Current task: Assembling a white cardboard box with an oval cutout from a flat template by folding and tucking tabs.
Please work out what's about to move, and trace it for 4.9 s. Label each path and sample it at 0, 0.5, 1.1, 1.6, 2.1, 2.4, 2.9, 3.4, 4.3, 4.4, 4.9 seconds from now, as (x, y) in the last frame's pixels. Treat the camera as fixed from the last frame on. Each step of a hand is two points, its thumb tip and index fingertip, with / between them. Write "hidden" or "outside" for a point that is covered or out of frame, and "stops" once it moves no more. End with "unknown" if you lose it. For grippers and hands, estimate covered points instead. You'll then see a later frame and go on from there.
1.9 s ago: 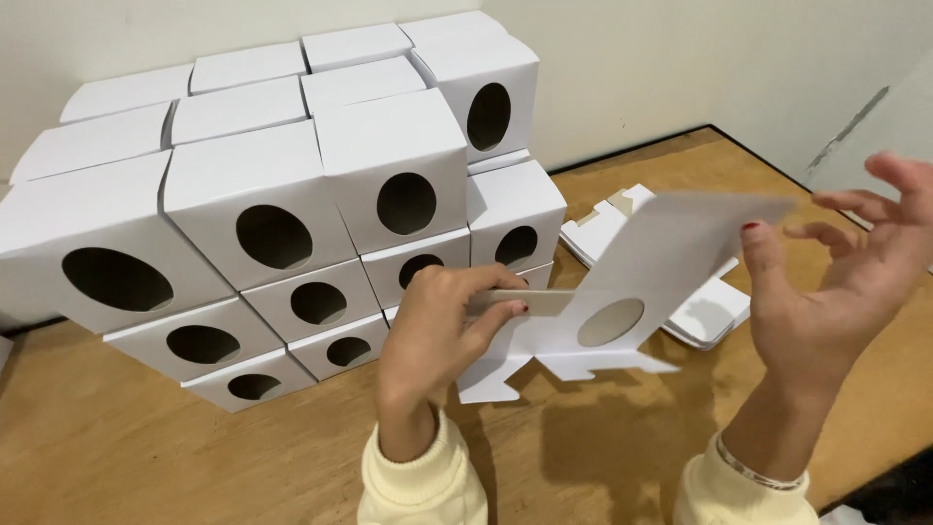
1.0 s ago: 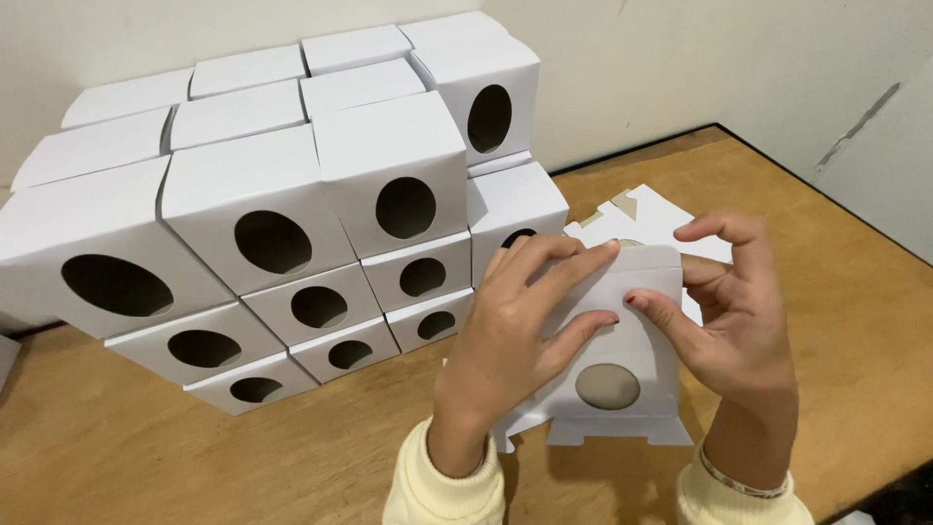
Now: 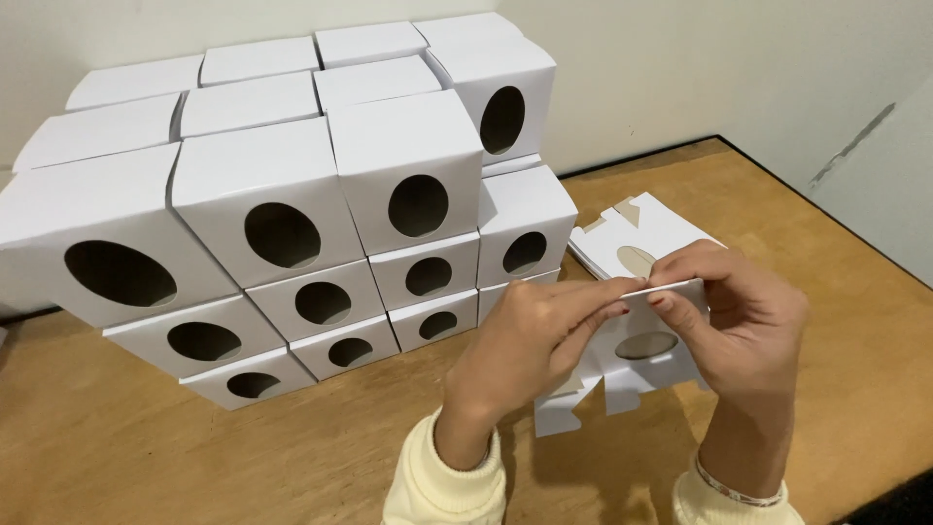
white cardboard box template with oval cutout: (620, 344) (647, 340) (614, 364) (613, 358) (595, 352) (601, 359) (608, 339) (609, 347) (608, 371) (606, 375) (588, 367)
left hand: (617, 313)/(644, 281) (610, 299)/(611, 300) (621, 307)/(621, 310) (639, 300)/(626, 309) (599, 288)/(587, 294) (571, 296)/(597, 287) (573, 279)/(580, 254) (566, 263)/(615, 269) (605, 355)/(601, 317) (605, 339)/(600, 316) (613, 318)/(603, 322)
right hand: (658, 295)/(663, 285) (711, 287)/(719, 282) (635, 303)/(625, 308) (643, 293)/(642, 298) (666, 284)/(675, 290) (715, 277)/(681, 286) (661, 286)/(676, 229) (656, 265)/(647, 260) (662, 313)/(639, 307) (660, 316)/(636, 306) (612, 311)/(614, 312)

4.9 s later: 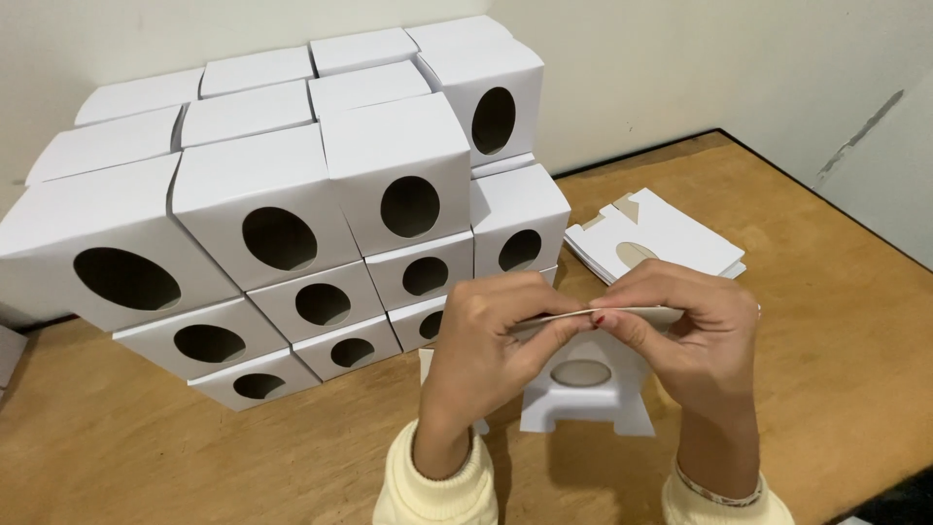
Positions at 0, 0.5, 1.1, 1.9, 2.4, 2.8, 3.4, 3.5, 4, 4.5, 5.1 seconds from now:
white cardboard box template with oval cutout: (573, 365) (594, 374) (580, 365) (566, 362) (598, 330) (591, 315) (596, 305) (588, 301) (581, 271) (596, 254) (568, 295)
left hand: (595, 316)/(586, 319) (609, 314)/(601, 323) (607, 307)/(574, 317) (550, 298)/(540, 304) (538, 269)/(537, 276) (533, 281)/(526, 284) (625, 354)/(592, 320) (617, 348)/(590, 313) (589, 300)/(576, 273) (569, 308)/(535, 293) (559, 278)/(535, 253)
right hand: (597, 309)/(600, 310) (614, 314)/(618, 311) (632, 301)/(647, 303) (676, 279)/(634, 287) (667, 295)/(658, 236) (624, 292)/(620, 278) (617, 302)/(616, 264) (640, 285)/(613, 277) (638, 292)/(634, 247) (670, 251)/(676, 218) (621, 302)/(624, 253)

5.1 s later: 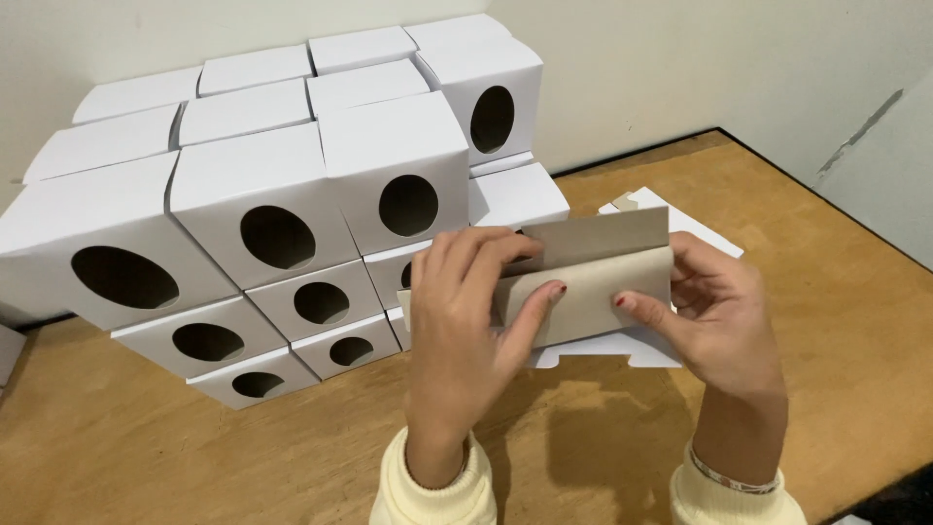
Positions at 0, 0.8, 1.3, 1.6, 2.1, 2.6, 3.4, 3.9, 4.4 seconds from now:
white cardboard box template with oval cutout: (569, 295) (559, 330) (543, 348) (554, 349) (569, 339) (590, 333) (612, 339) (612, 342) (589, 299)
left hand: (559, 278)/(536, 252) (561, 319)/(523, 314) (557, 325)/(548, 308) (568, 318)/(573, 292) (574, 318)/(578, 256) (563, 311)/(562, 267) (584, 338)/(537, 342) (569, 341)/(547, 342) (554, 271)/(542, 251)
right hand: (622, 301)/(625, 252) (594, 306)/(600, 310) (583, 321)/(580, 312) (585, 321)/(578, 311) (625, 294)/(630, 314) (669, 274)/(689, 323) (718, 267)/(757, 316) (721, 251)/(760, 307) (658, 278)/(648, 270)

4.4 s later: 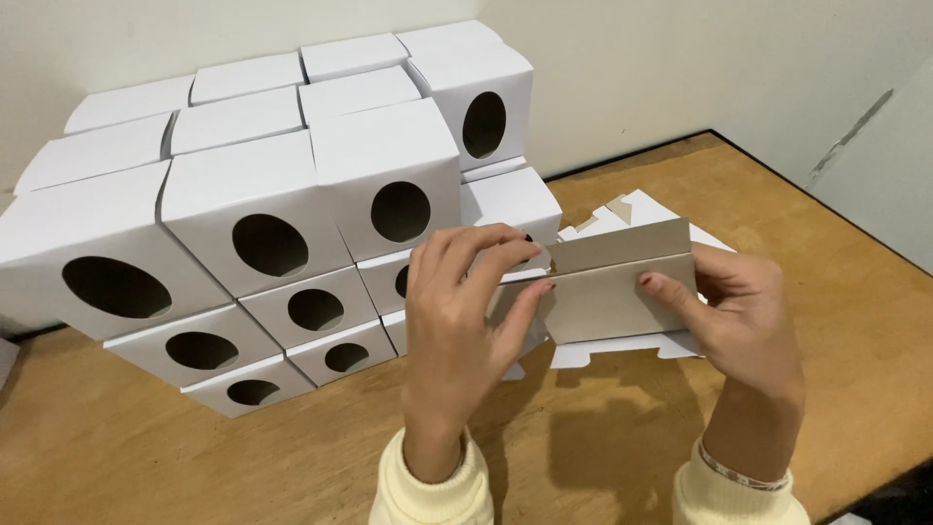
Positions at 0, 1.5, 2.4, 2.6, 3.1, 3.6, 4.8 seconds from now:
white cardboard box template with oval cutout: (580, 299) (587, 333) (571, 325) (564, 351) (564, 346) (574, 368) (610, 260)
left hand: (545, 272)/(532, 253) (622, 306)/(623, 291) (597, 299)/(583, 289) (600, 317)/(587, 318) (599, 318)/(577, 301) (602, 335)/(579, 347) (583, 287)/(581, 295)
right hand: (648, 278)/(639, 270) (623, 291)/(624, 287) (648, 259)/(634, 268) (607, 310)/(605, 307) (607, 291)/(613, 296) (615, 342)/(608, 341) (702, 262)/(705, 254)

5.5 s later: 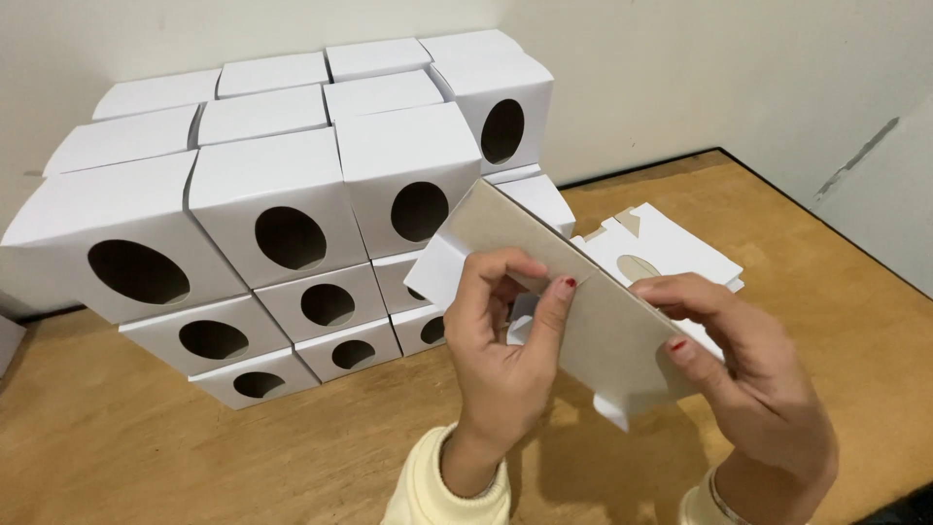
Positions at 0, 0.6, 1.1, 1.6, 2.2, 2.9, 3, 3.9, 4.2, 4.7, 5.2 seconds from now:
white cardboard box template with oval cutout: (580, 299) (589, 327) (584, 328) (612, 286) (654, 312) (599, 281) (612, 279) (667, 296) (689, 296) (694, 310) (655, 310)
left hand: (561, 282)/(540, 276) (593, 310)/(583, 288) (584, 345)/(583, 322) (609, 394)/(654, 379) (531, 324)/(543, 338) (568, 321)/(498, 242) (561, 307)/(500, 241) (523, 297)/(508, 321) (576, 323)/(540, 338) (563, 320)/(531, 332) (619, 392)/(593, 337)
right hand: (678, 340)/(646, 296) (659, 374)/(648, 346) (658, 345)/(663, 331) (712, 315)/(663, 242) (726, 276)/(718, 246) (697, 360)/(800, 247) (715, 373)/(805, 245) (804, 242)/(824, 283) (792, 233)/(834, 259) (758, 224)/(809, 212) (778, 232)/(836, 176)

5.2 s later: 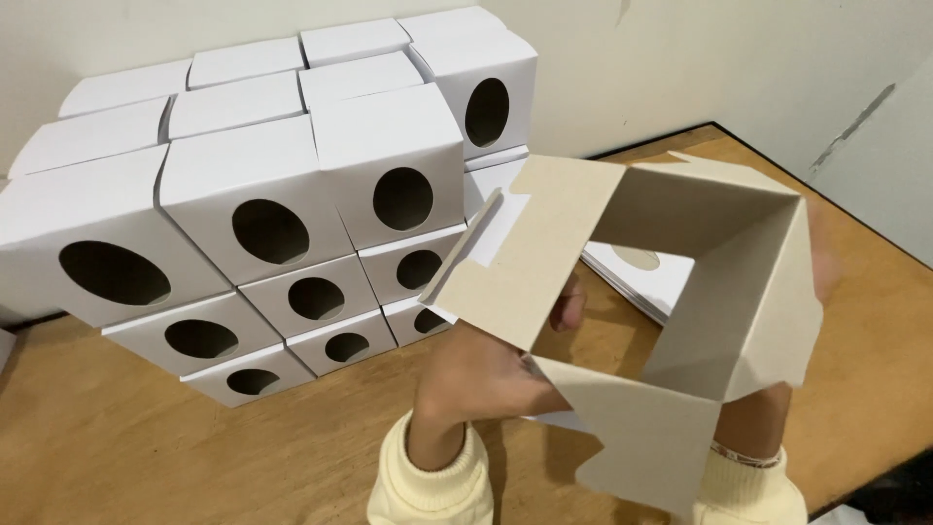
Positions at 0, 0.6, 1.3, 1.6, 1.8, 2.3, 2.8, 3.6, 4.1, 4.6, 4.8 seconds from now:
white cardboard box template with oval cutout: (641, 299) (545, 232) (523, 229) (514, 230) (514, 229) (525, 251) (546, 279) (554, 287) (570, 283) (569, 281) (558, 273)
left hand: (603, 387)/(576, 331) (574, 282)/(518, 203) (589, 313)/(526, 209) (570, 297)/(515, 204) (570, 299)/(507, 203) (564, 293)/(509, 195) (602, 309)/(550, 210) (612, 337)/(568, 225) (613, 336)/(584, 244) (616, 333)/(582, 238) (610, 326)/(566, 223)
right hand: (768, 212)/(827, 151) (666, 321)/(671, 275) (605, 291)/(629, 223) (617, 272)/(592, 241) (615, 275)/(589, 252) (601, 289)/(592, 299) (612, 298)/(621, 317) (617, 316)/(617, 335) (621, 318)/(620, 327) (611, 317)/(615, 320) (608, 318)/(610, 311)

